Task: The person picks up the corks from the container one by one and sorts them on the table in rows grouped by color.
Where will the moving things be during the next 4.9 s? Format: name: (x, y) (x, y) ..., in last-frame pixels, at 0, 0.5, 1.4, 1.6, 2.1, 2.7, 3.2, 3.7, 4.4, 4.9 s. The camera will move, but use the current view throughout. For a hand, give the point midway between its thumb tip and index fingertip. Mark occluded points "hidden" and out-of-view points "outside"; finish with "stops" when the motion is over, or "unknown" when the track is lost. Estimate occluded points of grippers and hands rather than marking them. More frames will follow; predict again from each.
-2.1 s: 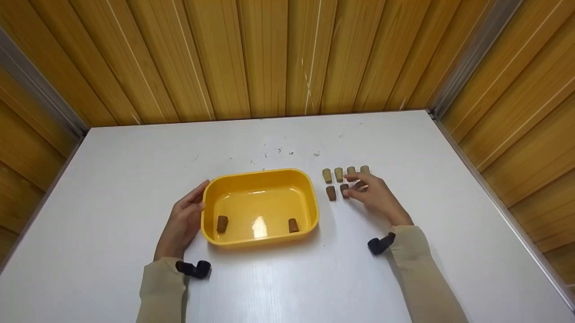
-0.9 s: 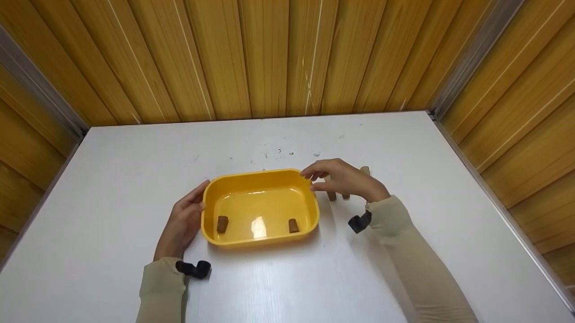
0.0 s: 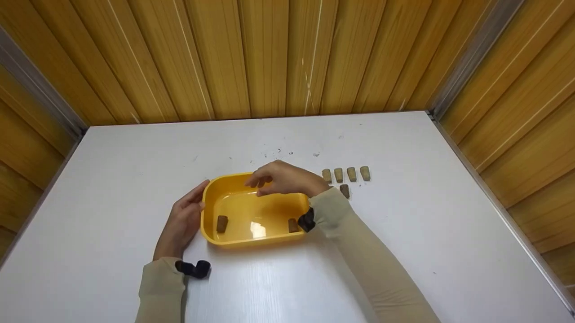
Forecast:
dark brown cork: (221, 224) (221, 224) (221, 225) (220, 225) (224, 225) (239, 211) (256, 199) (279, 188) (312, 179) (331, 179)
right hand: (257, 195) (236, 206) (225, 224) (225, 226) (231, 225) (247, 212) (263, 201) (288, 189) (320, 181) (338, 180)

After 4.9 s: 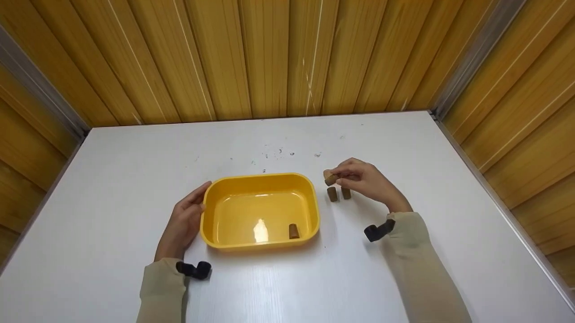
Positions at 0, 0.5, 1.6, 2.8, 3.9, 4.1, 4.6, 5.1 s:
dark brown cork: (332, 179) (346, 184) (360, 190) stops
right hand: (339, 181) (353, 183) (366, 188) (365, 189) (364, 187) (365, 187) (365, 183) (347, 182)

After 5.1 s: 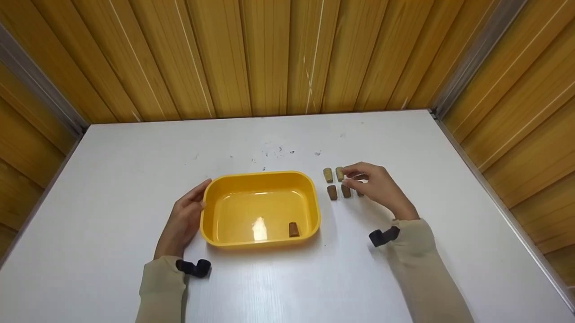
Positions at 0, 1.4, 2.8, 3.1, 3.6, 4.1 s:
dark brown cork: (293, 230) (293, 230) (289, 221) (287, 212) (290, 197) (312, 181)
right hand: (347, 181) (300, 224) (294, 226) (292, 217) (294, 203) (316, 187)

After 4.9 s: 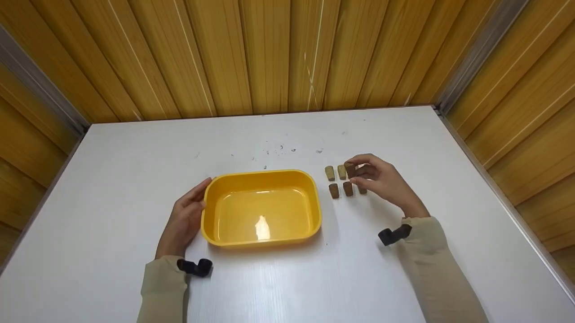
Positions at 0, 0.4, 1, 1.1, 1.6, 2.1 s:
dark brown cork: (351, 170) (364, 169) (376, 178) (376, 180) stops
right hand: (355, 175) (368, 175) (381, 182) (382, 183) (384, 187) (382, 188)

